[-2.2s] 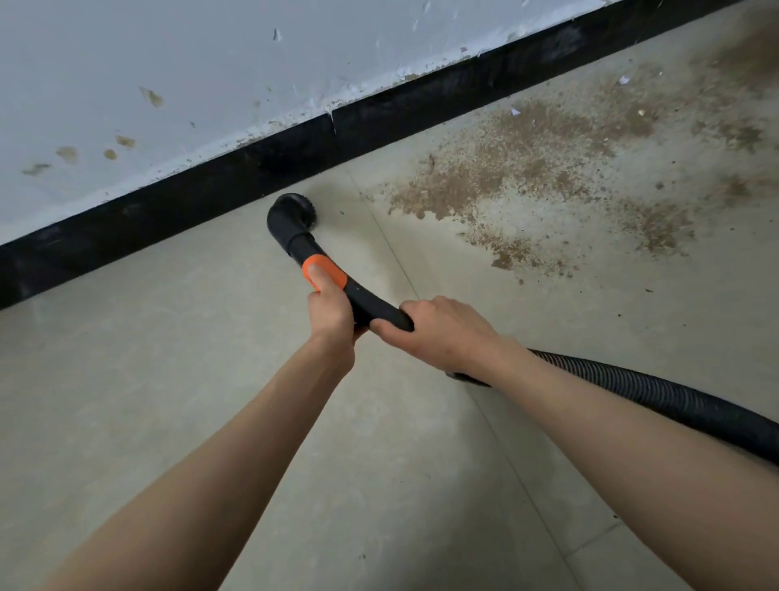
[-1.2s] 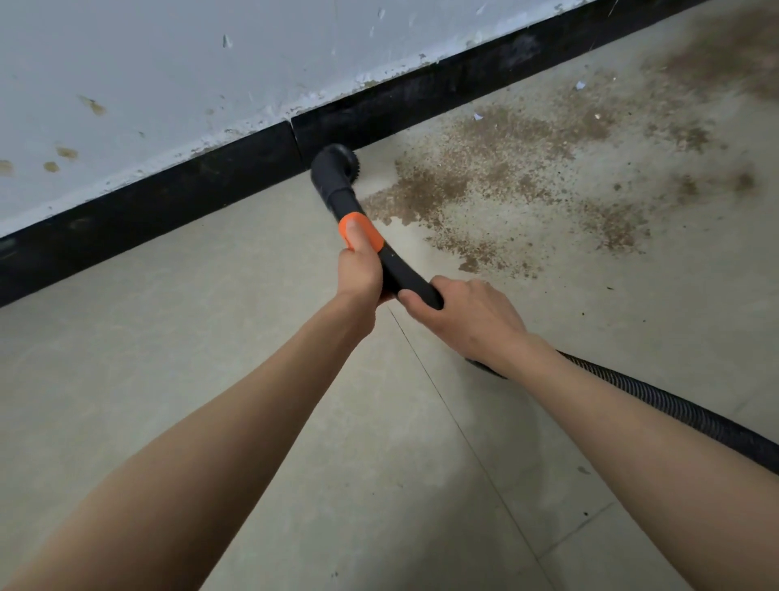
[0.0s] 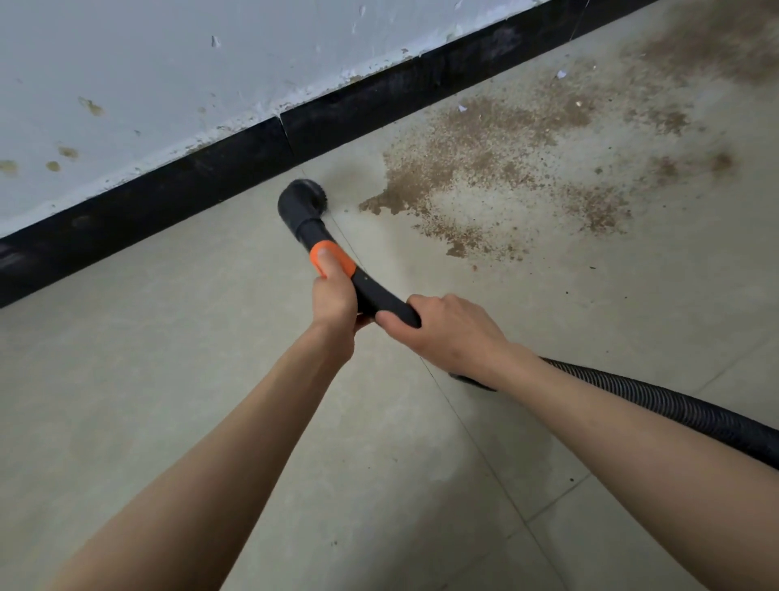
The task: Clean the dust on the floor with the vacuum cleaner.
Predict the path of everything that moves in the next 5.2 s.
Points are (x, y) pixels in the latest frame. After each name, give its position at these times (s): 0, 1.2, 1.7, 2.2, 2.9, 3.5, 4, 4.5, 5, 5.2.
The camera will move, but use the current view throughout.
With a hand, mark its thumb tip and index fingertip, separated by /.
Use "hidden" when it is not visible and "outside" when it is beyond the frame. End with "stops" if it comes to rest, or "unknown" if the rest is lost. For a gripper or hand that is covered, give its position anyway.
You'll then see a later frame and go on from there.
black vacuum hose handle with orange collar and brush nozzle: (368, 290) (421, 144) hidden hidden hidden hidden hidden hidden hidden (625, 89)
left hand: (325, 250)/(356, 275) (369, 78)/(409, 134) unknown
right hand: (377, 312)/(417, 331) (442, 171)/(490, 226) unknown

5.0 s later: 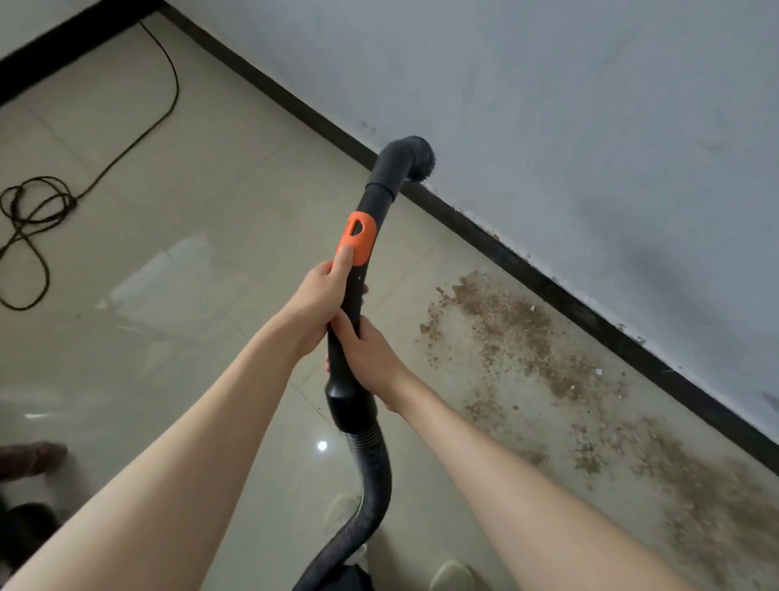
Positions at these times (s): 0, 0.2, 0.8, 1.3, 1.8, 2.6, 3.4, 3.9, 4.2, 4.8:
black vacuum hose handle with orange collar and brush nozzle: (354, 290) (370, 299) (392, 325) (391, 335) (407, 344) (445, 327) (445, 311) (490, 349) (515, 372) (539, 385)
left hand: (349, 240)/(363, 275) (364, 261)/(376, 288) (396, 306)/(398, 322) (397, 313)/(400, 327) (411, 318)/(417, 333) (448, 302)/(451, 318) (450, 289)/(452, 304) (491, 324)/(494, 336) (517, 345)/(518, 355) (545, 362)/(546, 377)
right hand: (330, 307)/(328, 336) (351, 315)/(353, 334) (379, 336)/(382, 344) (380, 346)/(385, 354) (396, 358)/(395, 374) (434, 338)/(430, 358) (439, 326)/(440, 343) (482, 364)/(482, 384) (506, 387)/(503, 407) (527, 396)/(521, 419)

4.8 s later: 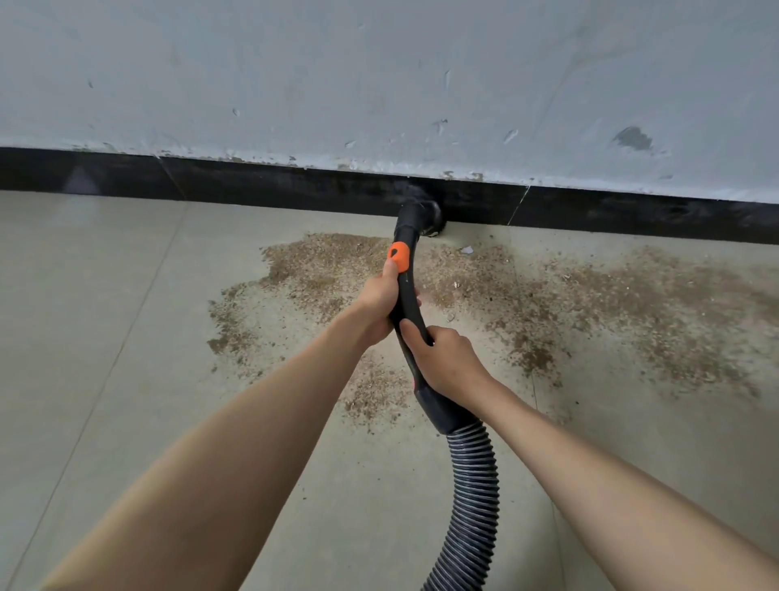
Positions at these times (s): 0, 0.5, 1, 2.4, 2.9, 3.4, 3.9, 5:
black vacuum hose handle with orange collar and brush nozzle: (407, 295) (243, 309) (215, 329) (471, 301) (468, 294) (267, 308) (193, 352) (374, 334)
left hand: (393, 261)/(410, 283) (223, 268)/(249, 292) (207, 290)/(227, 315) (458, 265)/(468, 289) (456, 259)/(470, 284) (252, 260)/(273, 291) (190, 301)/(209, 335) (375, 291)/(381, 317)
right hand: (399, 318)/(416, 358) (237, 334)/(275, 370) (207, 358)/(243, 391) (462, 322)/(480, 366) (461, 317)/(479, 359) (249, 345)/(280, 381) (173, 385)/(204, 422) (358, 362)/(368, 402)

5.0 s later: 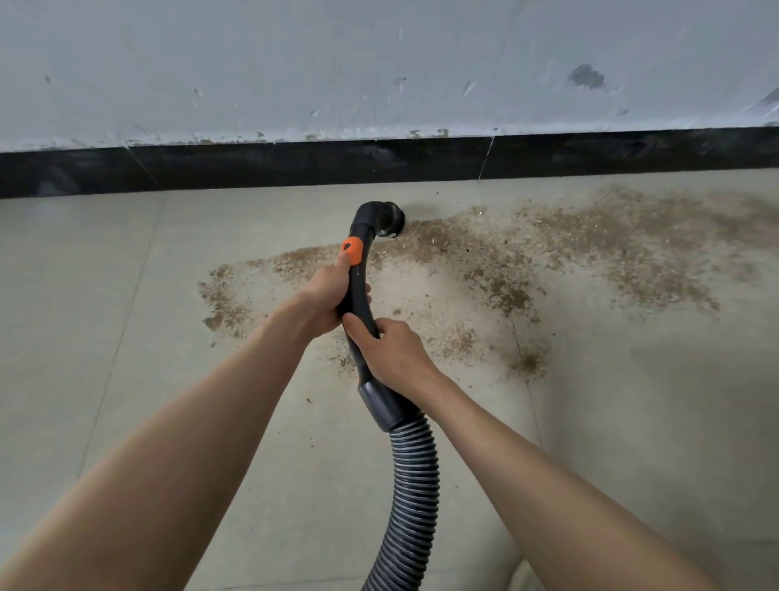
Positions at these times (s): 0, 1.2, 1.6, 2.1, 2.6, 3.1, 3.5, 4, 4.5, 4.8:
black vacuum hose handle with orange collar and brush nozzle: (357, 289) (488, 261) (408, 253) (118, 352) (112, 408) (136, 365) (80, 413) (77, 471) (99, 477) (122, 435)
left hand: (354, 250)/(363, 275) (479, 228)/(487, 252) (396, 215)/(412, 243) (107, 298)/(136, 326) (102, 359)/(128, 384) (132, 315)/(150, 347) (89, 349)/(110, 386) (63, 407)/(96, 433) (67, 421)/(108, 455) (93, 381)/(128, 412)
right hand: (344, 312)/(358, 348) (477, 281)/(487, 313) (399, 278)/(419, 313) (94, 398)/(145, 419) (87, 455)/(136, 478) (109, 398)/(144, 428) (88, 468)/(105, 493) (173, 389)/(177, 399) (101, 379)/(124, 388) (127, 342)/(127, 360)

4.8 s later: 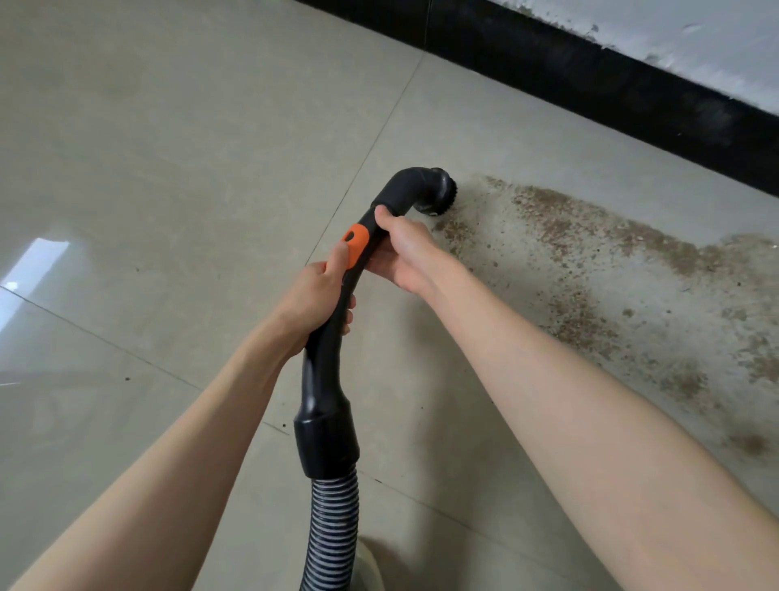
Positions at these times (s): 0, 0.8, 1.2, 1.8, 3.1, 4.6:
black vacuum hose handle with orange collar and brush nozzle: (341, 301) (301, 397) (294, 434) (334, 485) (325, 448) (418, 285)
left hand: (346, 240)/(355, 283) (315, 331)/(317, 373) (311, 367)/(309, 411) (365, 419)/(350, 467) (337, 385)/(334, 432) (418, 214)/(421, 263)
right hand: (372, 212)/(362, 228) (347, 293)/(328, 314) (346, 329)/(323, 348) (403, 384)/(379, 400) (371, 351)/(354, 365) (419, 352)/(433, 393)

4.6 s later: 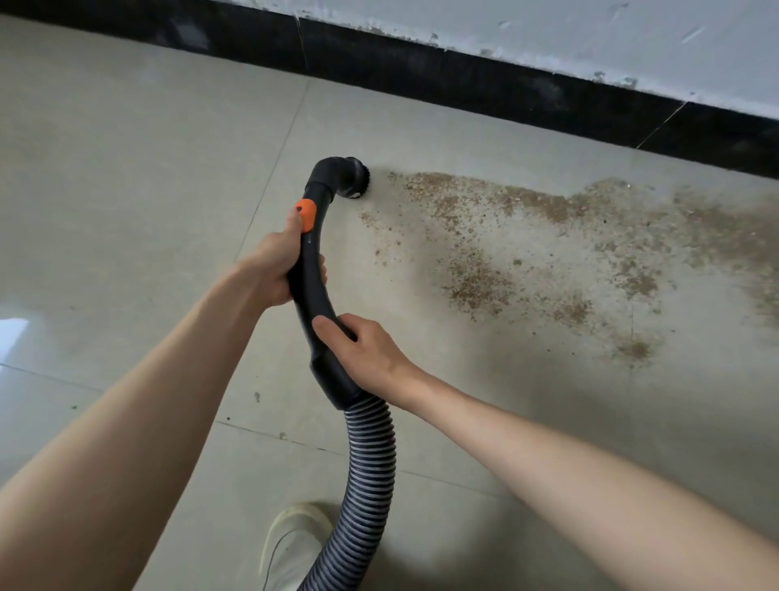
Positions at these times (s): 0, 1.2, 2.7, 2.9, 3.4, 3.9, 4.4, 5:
black vacuum hose handle with orange collar and brush nozzle: (308, 264) (480, 250) (359, 265) (322, 294) (384, 291) (476, 269) (618, 288) (615, 283)
left hand: (302, 208)/(317, 249) (473, 193)/(478, 234) (350, 210)/(363, 251) (309, 240)/(325, 276) (379, 240)/(387, 281) (473, 221)/(473, 261) (622, 236)/(608, 280) (619, 232)/(608, 273)
right hand: (312, 316)/(330, 348) (481, 293)/(492, 326) (361, 314)/(384, 338) (330, 338)/(355, 358) (384, 333)/(401, 355) (478, 305)/(490, 338) (612, 321)/(620, 356) (610, 313)/(618, 349)

